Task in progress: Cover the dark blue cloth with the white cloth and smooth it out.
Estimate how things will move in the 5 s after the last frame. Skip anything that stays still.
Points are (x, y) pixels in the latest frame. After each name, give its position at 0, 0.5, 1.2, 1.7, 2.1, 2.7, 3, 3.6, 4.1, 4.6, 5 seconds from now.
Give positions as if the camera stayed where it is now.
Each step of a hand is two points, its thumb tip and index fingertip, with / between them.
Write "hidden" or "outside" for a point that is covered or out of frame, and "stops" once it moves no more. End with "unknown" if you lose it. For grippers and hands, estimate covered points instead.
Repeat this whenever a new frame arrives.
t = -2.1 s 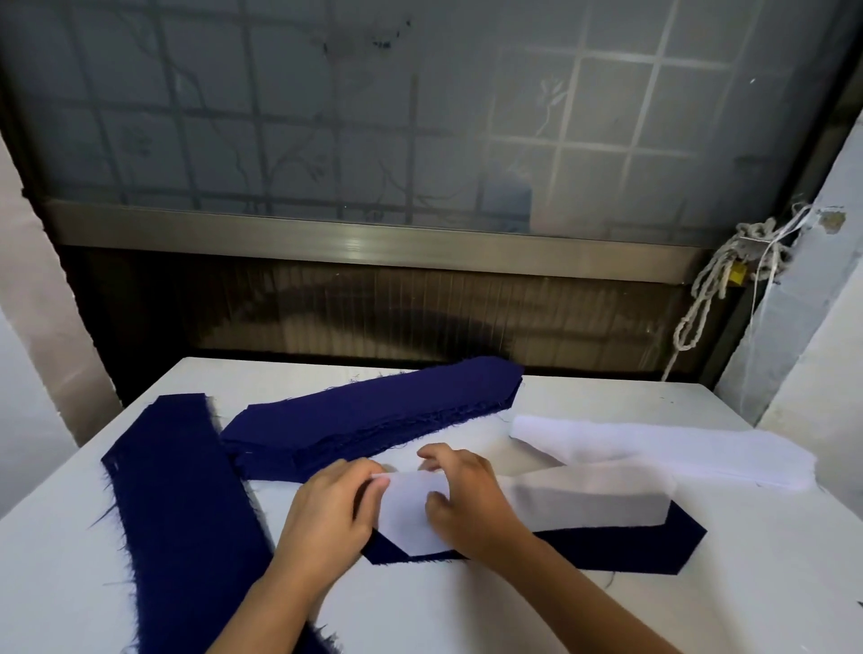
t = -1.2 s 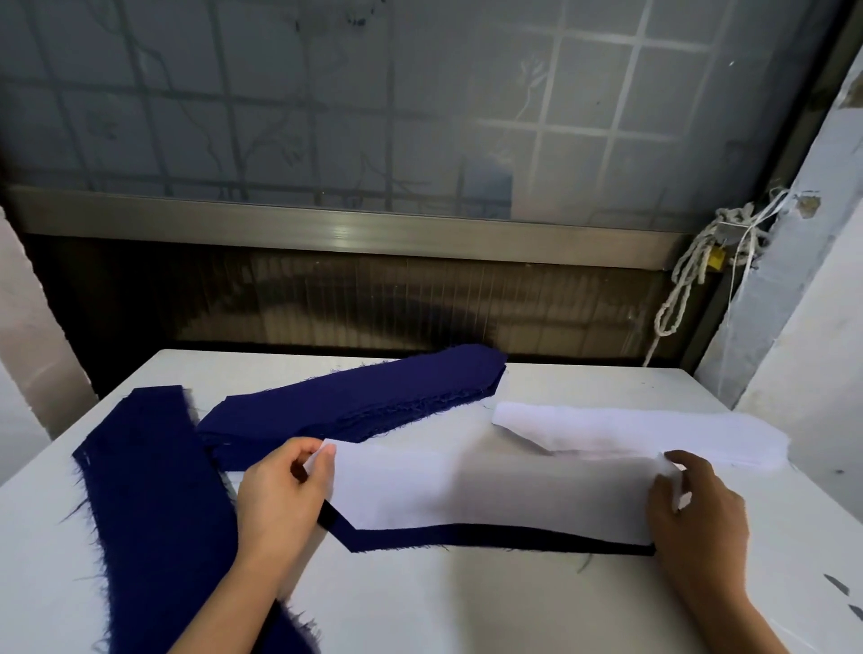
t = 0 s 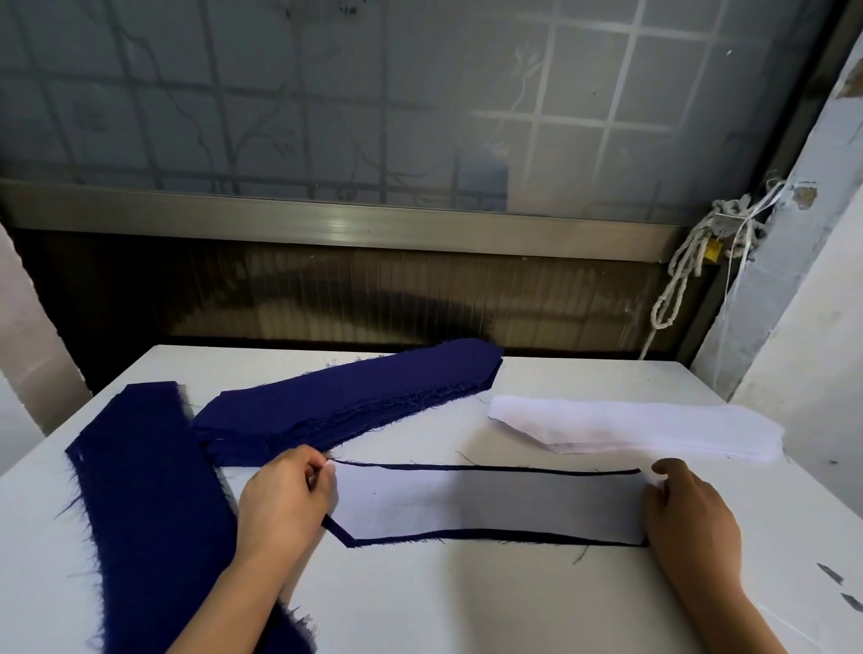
white cloth strip: hidden hidden (638, 425) (612, 425) (495, 485) (485, 482) (470, 479) (487, 473) (490, 501) stops
left hand: (326, 461)/(325, 477) (319, 455)/(316, 443) (325, 458)/(332, 451) (349, 454)/(349, 479) (352, 457)/(330, 504) (343, 455)/(351, 464) (333, 450)/(340, 459) (333, 444)/(331, 456) (339, 467)/(336, 485) (337, 467)/(334, 482) (331, 462)/(325, 465)
right hand: (664, 494)/(661, 471) (618, 462)/(615, 450) (558, 414)/(559, 425) (507, 416)/(503, 427) (373, 486)/(371, 489) (449, 472)/(432, 425) (464, 464)/(441, 429) (660, 460)/(663, 441) (642, 480)/(645, 466) (646, 483)/(647, 473) (661, 493)/(654, 469)

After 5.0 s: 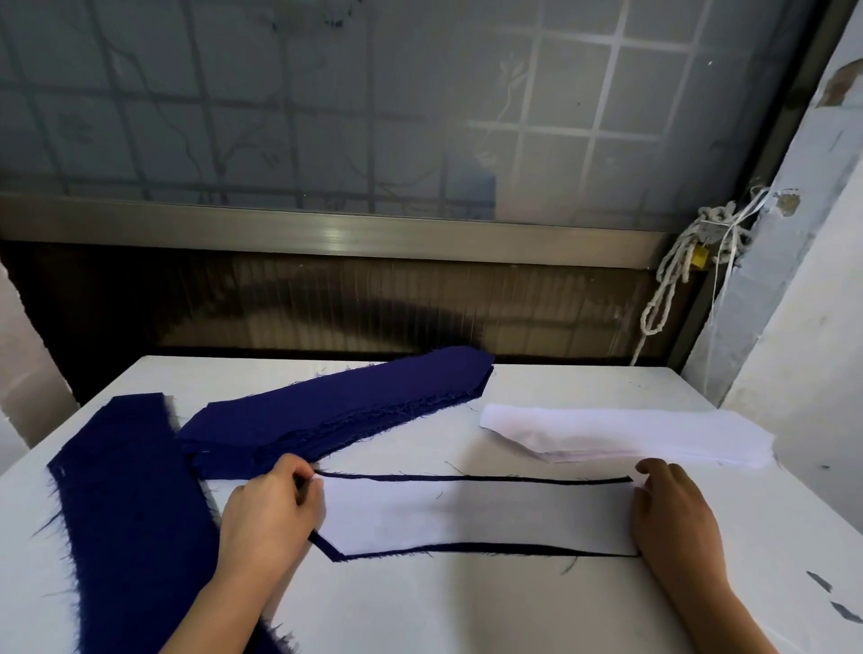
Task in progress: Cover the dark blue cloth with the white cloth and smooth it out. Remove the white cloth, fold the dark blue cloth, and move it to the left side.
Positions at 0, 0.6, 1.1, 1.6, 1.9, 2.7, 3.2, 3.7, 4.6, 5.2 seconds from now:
dark blue cloth strip: hidden (352, 396) (353, 394) (357, 393) (361, 397) (397, 463) (473, 462) (481, 509) stops
left hand: (317, 473)/(311, 477) (246, 412)/(229, 408) (247, 421)/(234, 417) (273, 420)/(253, 379) (300, 445)/(307, 431) (279, 475)/(284, 443) (292, 453)/(289, 443) (311, 478)/(309, 490) (322, 486)/(314, 486) (310, 476)/(288, 487)
right hand: (651, 501)/(643, 477) (647, 504)/(653, 491) (640, 505)/(647, 499) (642, 506)/(649, 496) (623, 478)/(625, 472) (522, 470)/(501, 438) (656, 450)/(654, 427) (640, 478)/(644, 454) (649, 480)/(652, 467) (655, 482)/(674, 506)

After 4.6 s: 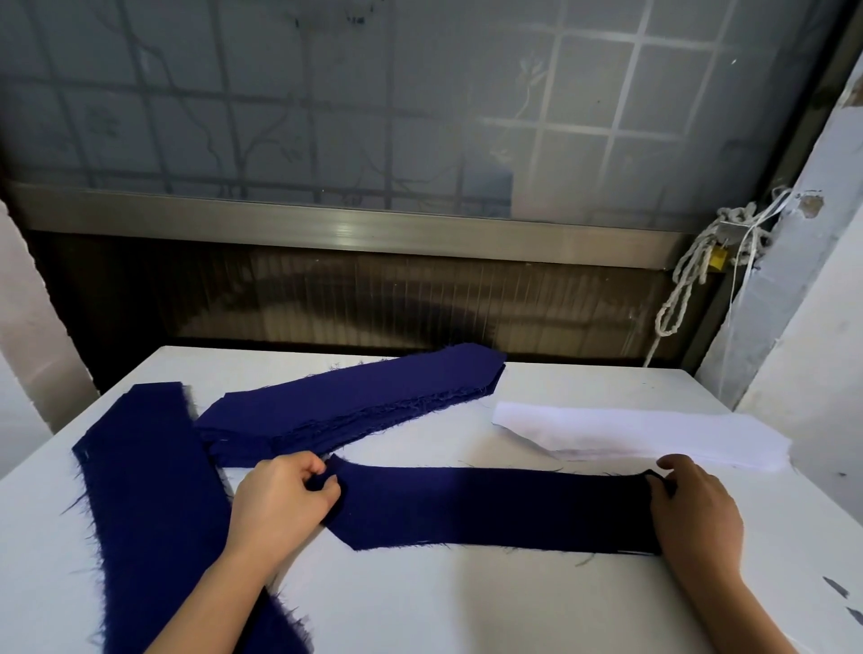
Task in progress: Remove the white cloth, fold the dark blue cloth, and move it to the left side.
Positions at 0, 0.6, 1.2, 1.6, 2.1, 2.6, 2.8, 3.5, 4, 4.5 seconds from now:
dark blue cloth strip: (495, 507) (495, 508) (495, 511) (267, 504) (86, 561) (127, 547) stops
dark blue cloth strip: hidden hidden hidden hidden hidden hidden (363, 392) (363, 391) (370, 391) (426, 417)
left hand: (337, 477)/(329, 477) (325, 466)/(303, 477) (316, 484)/(318, 467) (155, 363)/(165, 356) (143, 404)/(135, 369) (195, 402)/(197, 371) (267, 395)/(246, 389) (295, 427)/(299, 437) (314, 416)/(307, 410) (381, 491)/(399, 484)
right hand: (662, 481)/(665, 468) (668, 483)/(687, 508) (648, 499)/(644, 467) (450, 567)/(435, 539) outside (305, 587)/(300, 551) (427, 526)/(419, 502) (516, 505)/(509, 495) (517, 502)/(512, 495) (451, 517)/(444, 454)

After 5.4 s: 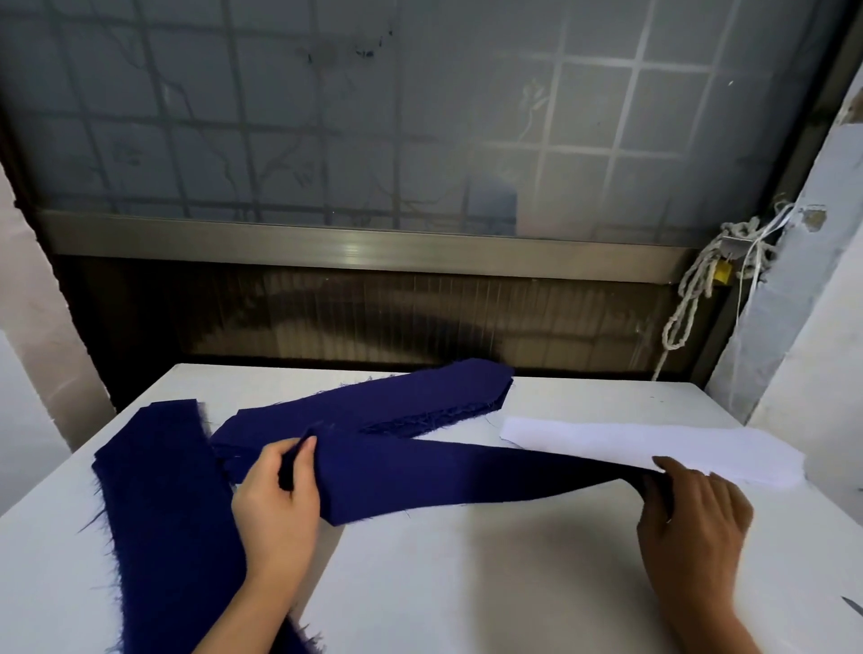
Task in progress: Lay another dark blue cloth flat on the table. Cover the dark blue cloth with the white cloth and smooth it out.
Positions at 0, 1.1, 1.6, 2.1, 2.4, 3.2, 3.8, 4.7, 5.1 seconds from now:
dark blue cloth strip: (479, 473) (504, 566) stops
white cloth strip: hidden (649, 446) (651, 446) (663, 447) (633, 451) (484, 500) (483, 499) (504, 529) (503, 529)
left hand: (306, 447)/(307, 444) (331, 474)/(335, 474) (332, 475)/(337, 475) (333, 473)/(338, 474) (357, 462)/(359, 492) (361, 469)/(367, 478) (347, 458)/(350, 472) (352, 476)/(345, 502) (353, 477)/(344, 497)
right hand: (664, 480)/(667, 468) (549, 433)/(549, 436) (552, 442)/(549, 431) (579, 424)/(580, 438) (511, 425)/(519, 440) (468, 501)/(444, 476) (617, 502)/(610, 494) (657, 529)/(656, 510) (669, 532)/(668, 513)

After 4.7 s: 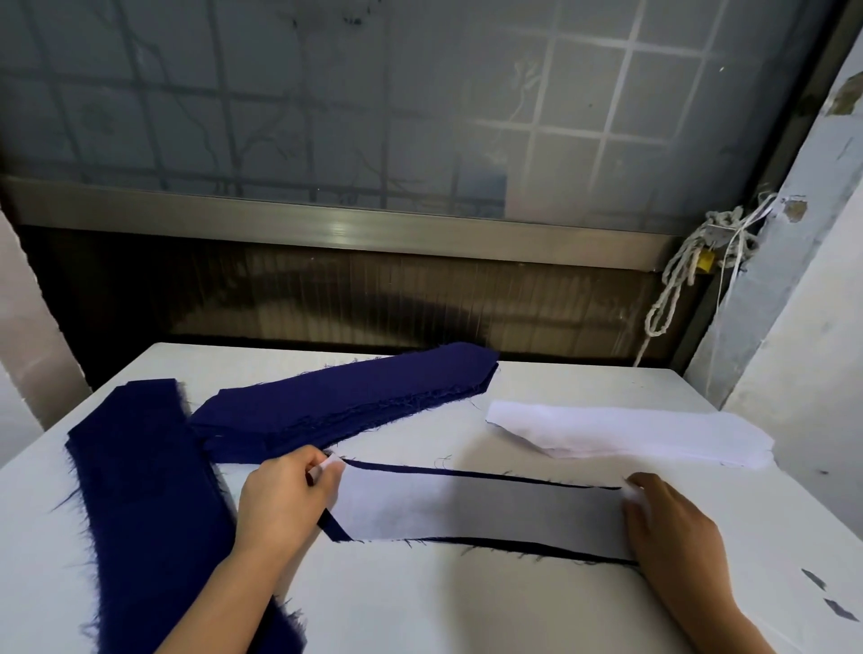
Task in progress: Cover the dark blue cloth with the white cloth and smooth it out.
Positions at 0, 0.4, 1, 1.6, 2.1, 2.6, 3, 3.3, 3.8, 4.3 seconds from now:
white cloth strip: hidden hidden hidden hidden (631, 429) (633, 431) (632, 429) (634, 431) (660, 431) (606, 438)
left hand: (335, 456)/(328, 481) (336, 457)/(326, 476) (321, 452)/(318, 467) (294, 454)/(298, 437) (312, 450)/(316, 444) (310, 450)/(317, 443) (311, 451)/(319, 445) (311, 450)/(319, 444) (310, 451)/(319, 445) (343, 443)/(343, 483)
right hand: (633, 507)/(633, 489) (643, 510)/(643, 492) (654, 521)/(653, 487) (656, 521)/(654, 481) (534, 418)/(538, 422) (548, 420)/(541, 430) (530, 421)/(537, 419) (547, 416)/(550, 436) (576, 409)/(577, 425) (478, 433)/(486, 448)

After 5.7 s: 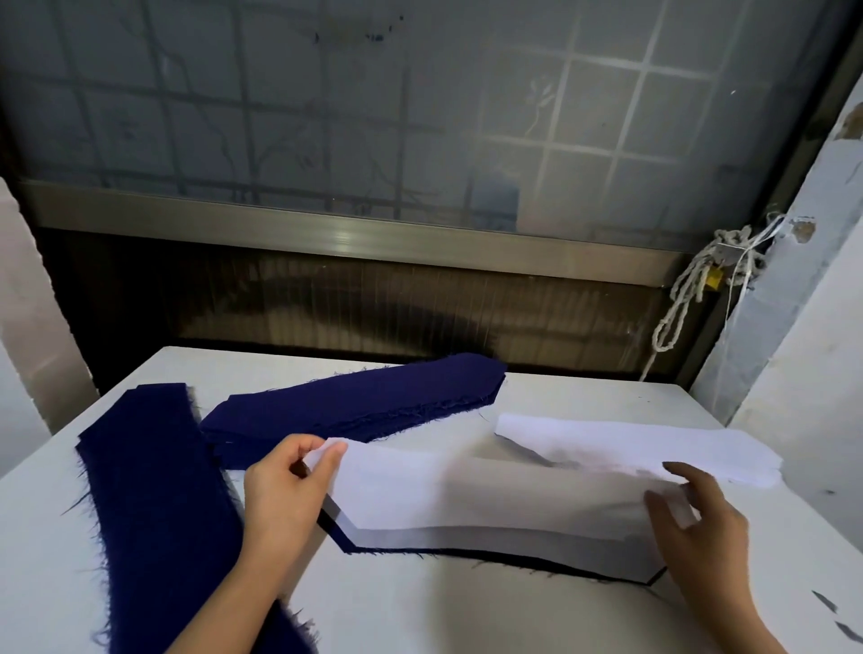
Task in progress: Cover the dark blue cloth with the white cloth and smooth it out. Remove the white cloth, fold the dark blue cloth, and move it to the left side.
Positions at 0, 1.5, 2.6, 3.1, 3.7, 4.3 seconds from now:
white cloth strip: (496, 492) (512, 528) (512, 528) (512, 528) (512, 528) hidden
dark blue cloth strip: hidden (367, 398) (378, 395) (434, 412) (448, 473) (492, 523)
left hand: (337, 447)/(333, 454) (256, 412)/(235, 407) (292, 402)/(289, 387) (339, 484)/(366, 465) (302, 441)/(305, 429) (339, 468)/(334, 468)
right hand: (650, 502)/(660, 472) (660, 540)/(666, 519) (647, 534)/(661, 509) (395, 527)/(387, 449) (604, 480)/(585, 447) (644, 501)/(648, 475)

